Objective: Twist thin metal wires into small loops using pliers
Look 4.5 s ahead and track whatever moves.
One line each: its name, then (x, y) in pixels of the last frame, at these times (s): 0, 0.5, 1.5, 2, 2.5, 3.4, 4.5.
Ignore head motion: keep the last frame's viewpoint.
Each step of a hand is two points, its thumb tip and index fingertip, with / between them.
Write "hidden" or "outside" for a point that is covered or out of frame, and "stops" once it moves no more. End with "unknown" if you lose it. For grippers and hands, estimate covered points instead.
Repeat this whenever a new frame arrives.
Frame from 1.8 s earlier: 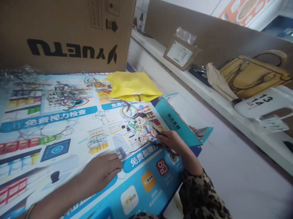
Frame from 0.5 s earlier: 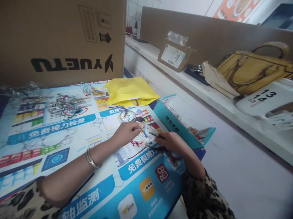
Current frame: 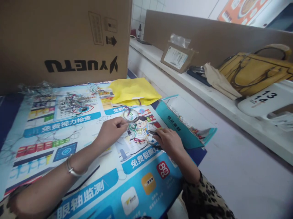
yellow-handled pliers: (156, 133) (142, 131) (142, 133) (80, 197) (104, 179) (123, 149) (113, 137)
short thin wire piece: (131, 123) (116, 122) (61, 116) (31, 116) (32, 116) (54, 118) (88, 141)
right hand: (154, 136)/(156, 132) (143, 135)/(146, 131) (141, 137)/(145, 131) (80, 204)/(81, 188) (109, 174)/(110, 174) (126, 150)/(123, 144) (106, 144)/(108, 145)

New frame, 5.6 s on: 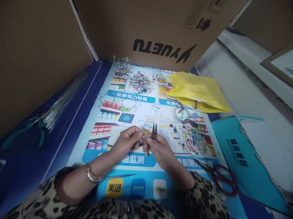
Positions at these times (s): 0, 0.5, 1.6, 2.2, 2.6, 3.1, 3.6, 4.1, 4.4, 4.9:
yellow-handled pliers: (153, 136) (152, 138) (150, 142) (159, 135) (158, 138) (153, 143) (151, 143) (153, 139) (145, 146) (146, 145)
short thin wire piece: (144, 136) (145, 138) (142, 135) (145, 136) (146, 139) (146, 140) (146, 140) (141, 130) (140, 132) (141, 132)
left hand: (143, 132)/(142, 139) (144, 135)/(142, 141) (140, 131)/(141, 135) (143, 134)/(142, 140) (145, 137)/(144, 142) (142, 140)/(145, 142) (143, 140)/(146, 143) (136, 127)/(138, 131) (136, 128)/(138, 130) (137, 131)/(140, 132)
right hand: (148, 139)/(146, 140) (146, 142)/(145, 142) (145, 144)/(145, 142) (151, 138)/(150, 137) (149, 141)/(150, 141) (147, 143)/(147, 145) (146, 144)/(147, 149) (155, 137)/(147, 142) (146, 146)/(140, 155) (145, 145)/(141, 153)

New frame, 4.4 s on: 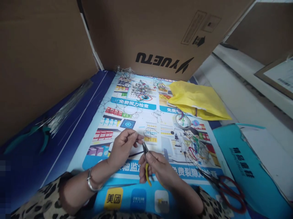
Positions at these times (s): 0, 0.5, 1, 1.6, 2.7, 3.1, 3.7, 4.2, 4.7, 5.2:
yellow-handled pliers: (146, 152) (147, 151) (149, 151) (149, 149) (148, 149) (147, 150) (148, 151) (152, 147) (151, 147) (148, 149)
left hand: (137, 134)/(140, 136) (139, 137)/(141, 137) (141, 139)/(143, 142) (140, 142)/(144, 141) (139, 142)/(141, 144) (140, 142)/(141, 145) (141, 141)/(142, 144) (142, 142)/(142, 147) (139, 142)/(141, 144) (140, 142)/(143, 142)
right hand: (147, 153)/(141, 162) (146, 151)/(142, 160) (148, 151)/(144, 160) (148, 151)/(146, 160) (146, 153)/(146, 162) (147, 154)/(144, 163) (147, 156)/(145, 163) (151, 151)/(149, 160) (150, 152)/(148, 160) (148, 154)/(147, 162)

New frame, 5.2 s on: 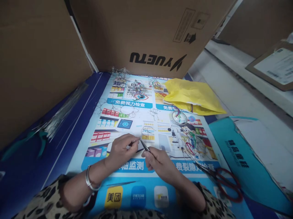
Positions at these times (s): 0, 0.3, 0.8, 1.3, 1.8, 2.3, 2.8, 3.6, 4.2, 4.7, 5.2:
short thin wire piece: (139, 139) (139, 138) (139, 139) (139, 139) (131, 129) (139, 138) (139, 138) (139, 139) (138, 135) stops
left hand: (137, 141)/(140, 140) (136, 141)/(140, 141) (136, 142)/(140, 141) (137, 142)/(139, 143) (129, 131)/(129, 135) (137, 141)/(138, 143) (136, 142)/(138, 145) (135, 142)/(138, 144) (134, 137)/(136, 139) stops
right hand: (145, 152)/(145, 160) (145, 152)/(144, 159) (145, 152)/(145, 162) (144, 152)/(146, 161) (144, 155)/(147, 165) (145, 152)/(145, 162) (145, 151)/(146, 162) (144, 153)/(146, 161) (144, 150)/(145, 160) (141, 148)/(142, 157) (140, 148)/(139, 156)

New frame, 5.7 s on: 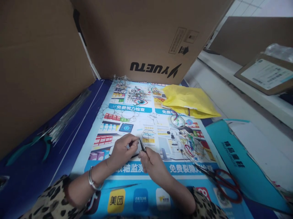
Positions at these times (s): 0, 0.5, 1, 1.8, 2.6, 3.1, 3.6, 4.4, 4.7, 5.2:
yellow-handled pliers: (143, 147) (145, 149) (146, 152) (145, 157) (161, 136) (161, 141) (161, 140) (163, 140) stops
short thin wire piece: (139, 139) (138, 143) (140, 146) (139, 135) (154, 135) (153, 141) stops
left hand: (135, 142)/(138, 143) (135, 145)/(139, 144) (137, 148)/(141, 147) (136, 136)/(138, 138) (151, 135)/(153, 140) (151, 140)/(153, 144) (152, 141)/(153, 145) (153, 145)/(154, 145) (151, 141)/(155, 142) (149, 137)/(151, 139)
right hand: (141, 151)/(142, 159) (144, 155)/(150, 162) (147, 156)/(153, 163) (144, 161)/(146, 169) (154, 139)/(154, 140) (154, 143)/(153, 143) (154, 142)/(153, 143) stops

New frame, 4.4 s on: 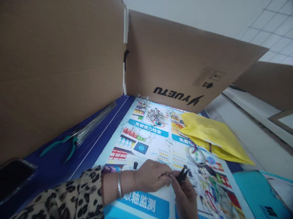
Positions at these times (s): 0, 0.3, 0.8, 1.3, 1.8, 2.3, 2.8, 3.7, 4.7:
short thin wire piece: (170, 174) (170, 174) (167, 173) (166, 175) (166, 175) (166, 175) (166, 176) (166, 176) (164, 178)
thin wire loop frame: (145, 139) (145, 139) (145, 139) (145, 139) (149, 139) (151, 144) (152, 144) (152, 144) (150, 163)
left hand: (171, 179)/(170, 179) (169, 173)/(171, 175) (166, 167)/(168, 170) (152, 150)/(153, 146) (147, 148)/(148, 145) (149, 157)/(150, 155) (147, 160)/(150, 158) (147, 157)/(149, 155) (135, 182)/(144, 177)

